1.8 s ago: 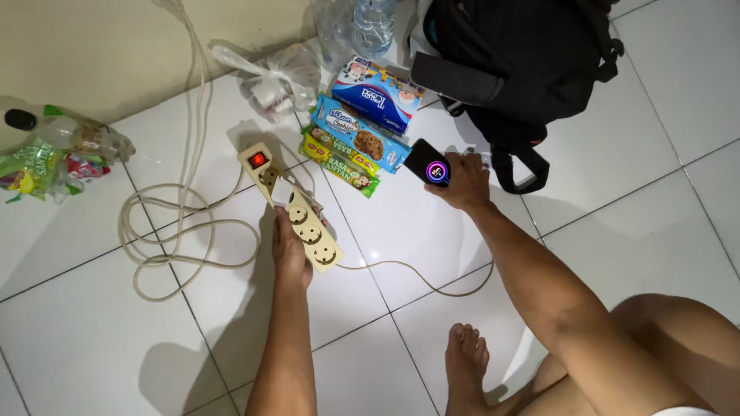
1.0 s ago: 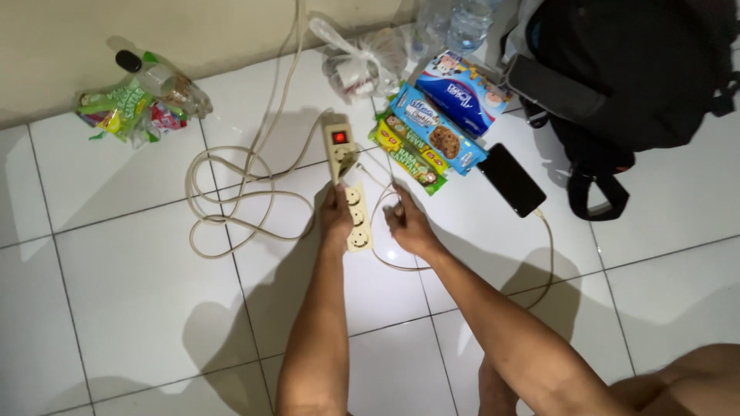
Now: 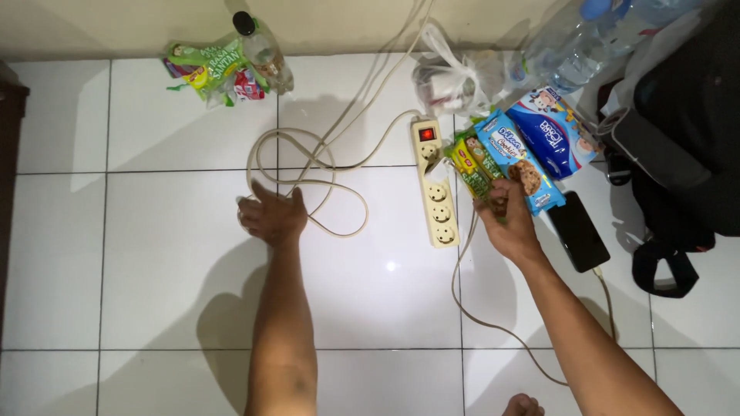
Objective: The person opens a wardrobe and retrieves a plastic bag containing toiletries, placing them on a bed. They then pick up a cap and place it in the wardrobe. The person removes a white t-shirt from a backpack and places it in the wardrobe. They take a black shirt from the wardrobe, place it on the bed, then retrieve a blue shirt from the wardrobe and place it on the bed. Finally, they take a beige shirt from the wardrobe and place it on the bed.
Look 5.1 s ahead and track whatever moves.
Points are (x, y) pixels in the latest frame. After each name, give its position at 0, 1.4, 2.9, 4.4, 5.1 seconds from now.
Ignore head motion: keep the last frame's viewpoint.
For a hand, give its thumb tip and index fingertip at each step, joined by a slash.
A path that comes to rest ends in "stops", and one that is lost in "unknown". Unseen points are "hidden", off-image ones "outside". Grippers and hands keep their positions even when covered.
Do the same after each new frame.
coiled power strip cord: (303, 179) (379, 233) hidden hidden hidden
thin phone charging cable: (460, 306) (476, 347) hidden hidden hidden
left hand: (301, 191)/(254, 183) (378, 179)/(363, 165) unknown
right hand: (477, 202)/(495, 184) (434, 145)/(468, 100) unknown

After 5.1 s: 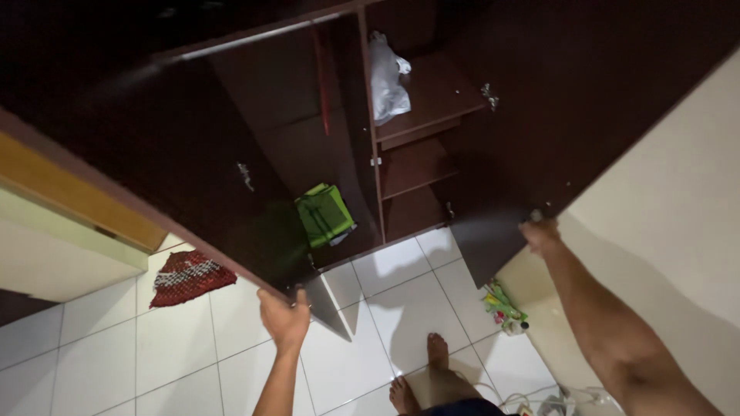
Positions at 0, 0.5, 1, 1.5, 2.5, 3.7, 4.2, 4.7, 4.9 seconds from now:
white-fronted wardrobe door: (185, 185) (128, 193) (238, 123) stops
mirrored wardrobe door: (578, 116) (568, 103) stops
brown drawer with white bottom: (420, 133) (420, 133) (420, 133) (433, 129) (443, 140) (440, 149) (438, 139) stops
left hand: (301, 290)/(277, 288) (241, 304)/(229, 309) (358, 267)/(343, 264) (426, 124)/(413, 100) (428, 145)/(426, 136) (419, 162)/(417, 144) (423, 165)/(416, 147) (410, 155)/(399, 136) (403, 156)/(390, 136)
right hand: (523, 225)/(541, 214) (443, 199)/(446, 200) (436, 152)/(434, 155) (439, 117)/(435, 122) (480, 136)/(457, 148) (453, 134)/(449, 153) (452, 143)/(463, 126) (442, 153)/(444, 137) (442, 156)/(444, 139)

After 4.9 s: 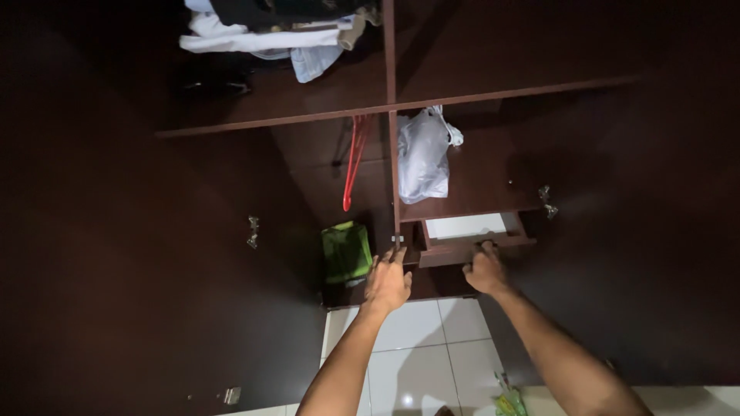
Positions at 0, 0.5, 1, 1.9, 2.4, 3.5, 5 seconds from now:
left hand: (409, 276)/(402, 246) (420, 286)/(419, 256) (421, 346)/(432, 317) outside outside outside unknown
right hand: (467, 267)/(475, 246) (510, 293)/(524, 269) outside/(568, 415) outside outside outside outside

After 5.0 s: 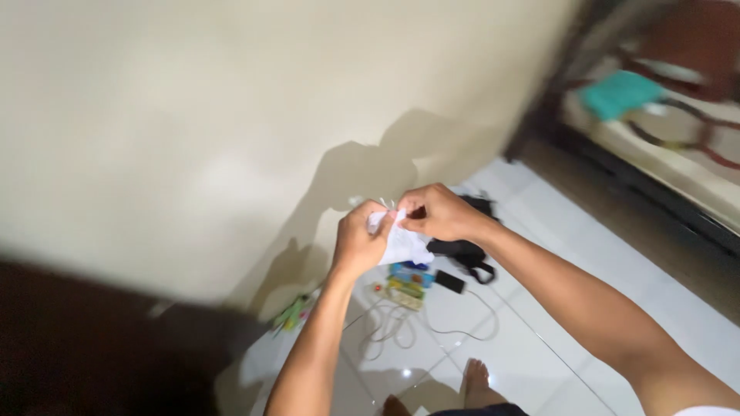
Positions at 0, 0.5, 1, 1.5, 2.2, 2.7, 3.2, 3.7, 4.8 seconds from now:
translucent plastic toiletry bag: (402, 240) outside outside outside outside outside outside outside outside
left hand: (394, 214)/(385, 214) outside outside outside outside (739, 89)/(735, 90) outside outside outside
right hand: (403, 224)/(404, 216) outside outside outside outside outside outside outside outside

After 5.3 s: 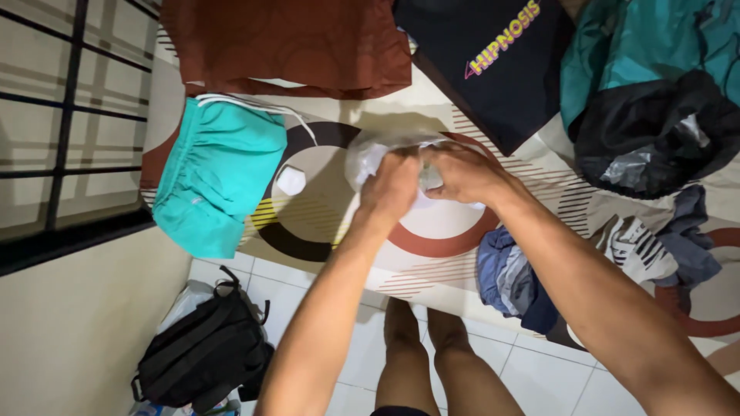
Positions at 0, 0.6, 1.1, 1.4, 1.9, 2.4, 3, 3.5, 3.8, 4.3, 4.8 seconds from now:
translucent plastic toiletry bag: (399, 168) (399, 160) (407, 167) (403, 175) (393, 186) (406, 201) (409, 194) stops
glass perfume bottle with white cap: hidden hidden hidden hidden (411, 209) (399, 213) (274, 161) (326, 148) (334, 151) (342, 139) (343, 146)
small white spray bottle: hidden hidden hidden hidden hidden (455, 150) hidden hidden hidden hidden (473, 122)
slim white tube bottle: hidden hidden hidden hidden hidden hidden hidden hidden hidden (405, 203) (456, 126)
left hand: (409, 167)/(417, 157) (377, 184)/(388, 138) (376, 180)/(379, 162) (376, 193)/(374, 182) (380, 195)/(384, 183) (381, 222)/(394, 197) (240, 164)/(228, 150) (304, 165)/(300, 163) (340, 165)/(318, 152) (350, 158)/(326, 146) (347, 165)/(326, 148)
right hand: (430, 195)/(419, 154) (433, 177)/(429, 144) (430, 176)/(430, 166) (422, 189)/(423, 179) (436, 196)/(420, 177) (470, 164)/(474, 158) (469, 144)/(467, 139) (383, 215)/(384, 200) (383, 211)/(378, 202) (407, 217)/(399, 194) (467, 144)/(468, 139)

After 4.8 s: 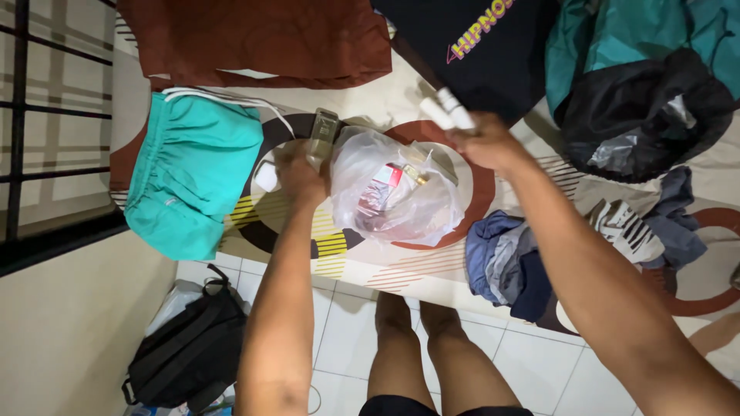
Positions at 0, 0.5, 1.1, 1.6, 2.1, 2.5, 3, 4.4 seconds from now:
translucent plastic toiletry bag: (395, 190) (395, 188) (395, 168) (403, 197) (406, 231) stops
glass perfume bottle with white cap: (321, 139) (317, 147) (317, 147) (317, 147) (317, 147) (317, 147) (317, 147) (295, 146)
slim white tube bottle: (437, 114) (425, 128) stops
black roll-on deodorant: hidden hidden (392, 152) (380, 164) (321, 126) (369, 158) (348, 150) (342, 179)
small red box: (388, 176) (388, 176) (390, 177) (394, 181) (343, 140) (386, 169) (374, 177) (374, 177)
small vial with gold cap: (414, 174) (414, 174) hidden hidden (421, 174) (421, 130) (394, 149) (382, 197)
left hand: (327, 159)/(304, 142) (397, 224)/(397, 219) (376, 160)/(377, 140) (387, 199)/(378, 157) (359, 143)/(320, 126) (393, 186)/(365, 155) (342, 188)/(331, 170) (327, 244)/(319, 244)
right hand: (449, 133)/(450, 127) (458, 145)/(464, 136) (418, 174)/(409, 146) (414, 178)/(405, 160) (426, 183)/(419, 171) (422, 148)/(418, 144) (400, 159)/(402, 148) (309, 161)/(298, 140)

